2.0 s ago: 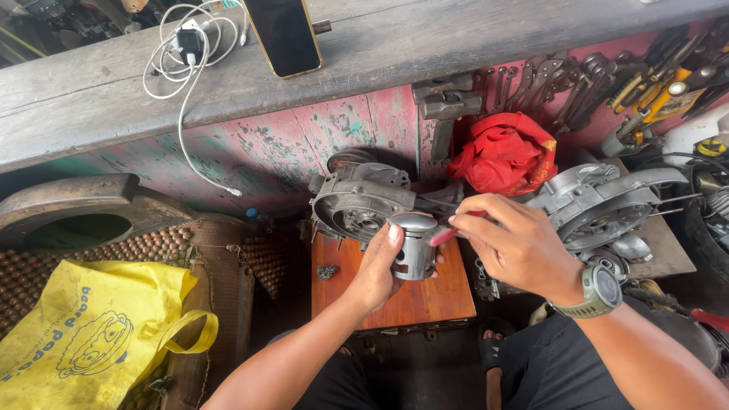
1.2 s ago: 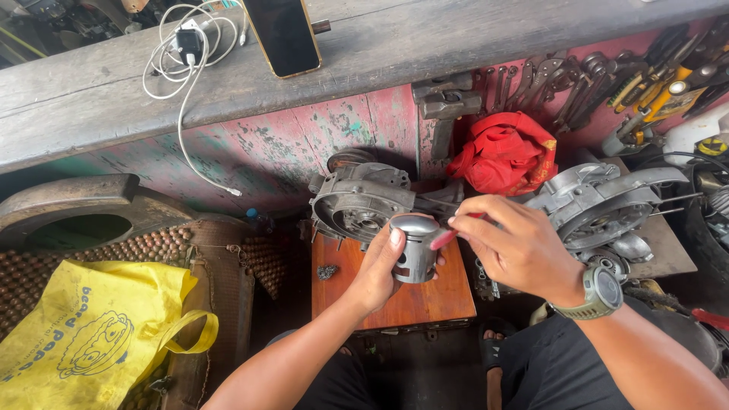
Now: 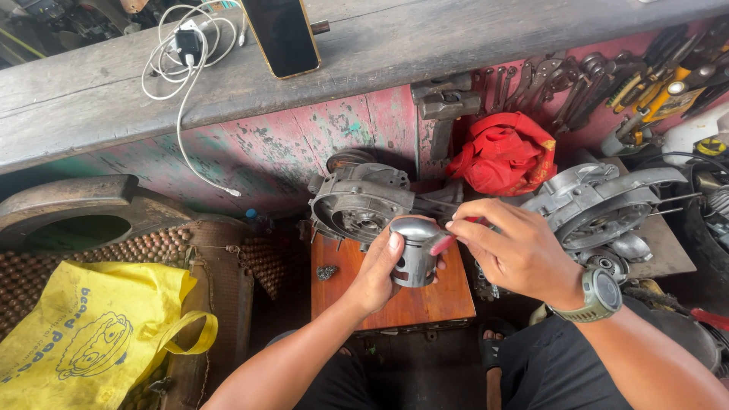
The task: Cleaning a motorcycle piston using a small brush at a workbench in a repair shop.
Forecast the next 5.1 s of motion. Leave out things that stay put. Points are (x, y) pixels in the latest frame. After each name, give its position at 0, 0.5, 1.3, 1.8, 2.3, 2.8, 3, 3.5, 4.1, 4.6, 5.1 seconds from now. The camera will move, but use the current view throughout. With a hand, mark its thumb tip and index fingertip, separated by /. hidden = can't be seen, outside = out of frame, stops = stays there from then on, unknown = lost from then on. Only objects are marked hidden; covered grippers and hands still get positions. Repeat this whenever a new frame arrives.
small pink brush: (466, 229) (470, 219) (474, 212) (468, 223) (468, 220) (472, 215) (468, 223) (474, 212) stops

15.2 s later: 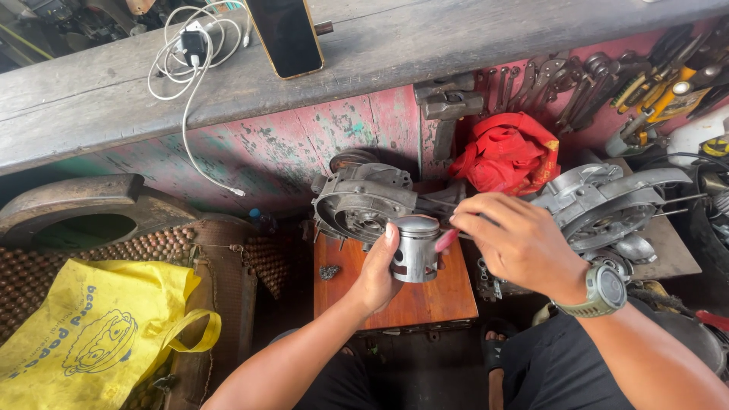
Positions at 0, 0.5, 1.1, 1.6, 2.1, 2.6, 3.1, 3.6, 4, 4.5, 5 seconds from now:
small pink brush: (470, 220) (466, 223) (468, 219) (466, 224) (459, 232) (470, 218) (458, 235) (468, 219) (470, 218) (459, 233) (469, 219)
right hand: (469, 222)/(450, 223) (467, 226)/(447, 228) (469, 223)/(449, 224) (464, 230)/(447, 230) (461, 234)/(441, 234) (467, 224)/(451, 227) (460, 237)/(442, 238) (467, 225)/(451, 227) (466, 227)/(450, 226) (458, 236)/(443, 236) (469, 225)/(450, 228)

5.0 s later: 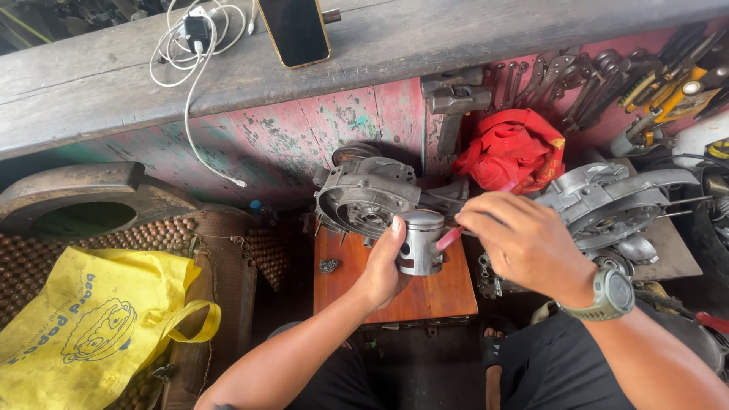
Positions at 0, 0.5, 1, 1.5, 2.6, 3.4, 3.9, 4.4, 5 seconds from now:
small pink brush: (476, 215) (466, 228) (478, 215) (467, 227) (473, 220) (474, 219) (464, 234) (478, 216) (475, 220)
right hand: (475, 222)/(456, 224) (466, 230)/(448, 231) (474, 223)/(456, 224) (468, 231)/(448, 229) (472, 226)/(456, 226) (470, 226)/(454, 226) (463, 236)/(446, 235) (472, 223)/(457, 223) (474, 225)/(457, 226)

